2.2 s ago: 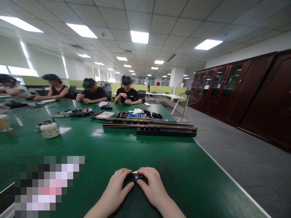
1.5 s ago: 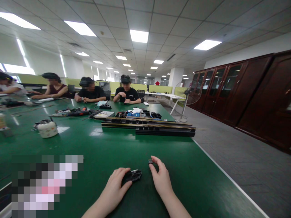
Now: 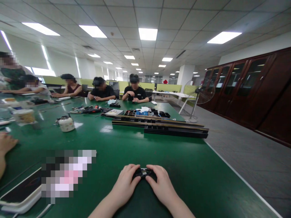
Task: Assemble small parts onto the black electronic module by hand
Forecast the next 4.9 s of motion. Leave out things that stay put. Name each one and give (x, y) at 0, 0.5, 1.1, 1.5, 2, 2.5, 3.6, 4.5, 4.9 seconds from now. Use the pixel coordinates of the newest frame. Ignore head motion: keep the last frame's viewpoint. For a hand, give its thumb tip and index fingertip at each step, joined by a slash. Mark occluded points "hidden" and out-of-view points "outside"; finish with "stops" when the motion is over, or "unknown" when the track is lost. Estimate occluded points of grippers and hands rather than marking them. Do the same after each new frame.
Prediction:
small silver-black part: (144, 171) (145, 172) (145, 172) (145, 172) (145, 172) (144, 172) (144, 172) (151, 166) (162, 160)
right hand: (149, 177)/(146, 167) (150, 174)/(147, 166) (150, 175)/(147, 168) (150, 175)/(147, 169) (150, 175)/(147, 168) (150, 175)/(146, 168) (150, 174)/(146, 168) (153, 169)/(151, 163) (162, 162)/(163, 156)

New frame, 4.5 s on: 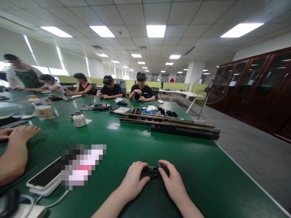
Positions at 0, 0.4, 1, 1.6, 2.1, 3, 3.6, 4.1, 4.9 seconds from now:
small silver-black part: (160, 165) (171, 159) (168, 160) (155, 169) (152, 173) (151, 171) (153, 166) (152, 165) (154, 167)
left hand: (147, 179)/(149, 168) (148, 178)/(150, 167) (147, 178)/(149, 166) (147, 178)/(149, 166) (147, 178)/(149, 167) (146, 177)/(149, 167) (147, 172)/(149, 164) (151, 171)/(148, 159) (153, 174)/(150, 164)
right hand: (161, 168)/(159, 162) (171, 161)/(172, 155) (168, 163)/(168, 158) (157, 172)/(154, 166) (154, 177)/(150, 172) (154, 178)/(152, 169) (157, 172)/(155, 163) (158, 170)/(156, 163) (157, 172)/(154, 165)

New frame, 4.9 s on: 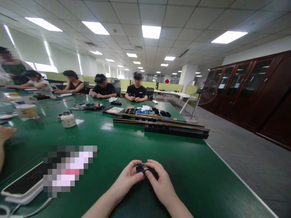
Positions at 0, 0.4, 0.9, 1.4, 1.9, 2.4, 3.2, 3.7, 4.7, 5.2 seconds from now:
small silver-black part: (145, 167) (145, 168) (155, 161) (165, 156) (165, 157) (148, 167) (145, 167) (145, 169) (149, 166) (147, 166)
right hand: (148, 171)/(145, 165) (149, 171)/(146, 166) (156, 164)/(155, 158) (165, 158)/(166, 151) (165, 159)/(164, 153) (149, 171)/(147, 164) (149, 170)/(146, 163) (148, 171)/(144, 168) (152, 168)/(151, 159) (151, 168)/(151, 160)

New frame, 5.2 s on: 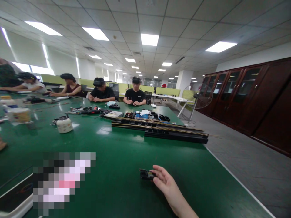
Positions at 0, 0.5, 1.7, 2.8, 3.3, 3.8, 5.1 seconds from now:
small silver-black part: (150, 174) (151, 174) (149, 177) (166, 163) (156, 172) (151, 178) (150, 178)
right hand: (154, 177)/(153, 168) (156, 178)/(154, 167) (150, 180)/(147, 175) (166, 165)/(166, 159) (156, 175)/(155, 169) (152, 183)/(150, 177) (155, 185)/(151, 174)

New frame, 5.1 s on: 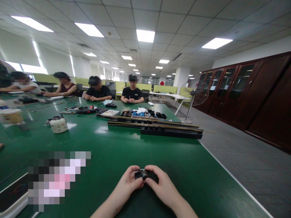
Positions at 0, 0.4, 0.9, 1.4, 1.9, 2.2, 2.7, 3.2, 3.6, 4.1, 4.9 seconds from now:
small silver-black part: (144, 173) (144, 170) (145, 168) (145, 171) (145, 172) (145, 172) (145, 172) (154, 163) (162, 159) (165, 158) (156, 165)
right hand: (148, 180)/(145, 170) (147, 174)/(146, 166) (148, 171)/(148, 165) (147, 172)/(146, 165) (146, 177)/(143, 170) (146, 177)/(143, 170) (147, 176)/(144, 171) (154, 166)/(153, 160) (162, 161)/(162, 154) (166, 160)/(164, 153) (156, 167)/(154, 161)

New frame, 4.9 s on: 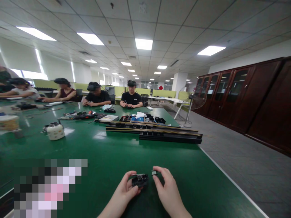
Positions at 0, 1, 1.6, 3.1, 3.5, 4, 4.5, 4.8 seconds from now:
small silver-black part: (154, 173) (141, 182) stops
right hand: (154, 175)/(152, 169) (144, 187)/(141, 182) (144, 187)/(140, 181) (146, 185)/(140, 182) (145, 187)/(141, 180) (145, 188)/(141, 181) (144, 186)/(141, 179) (144, 186)/(140, 181)

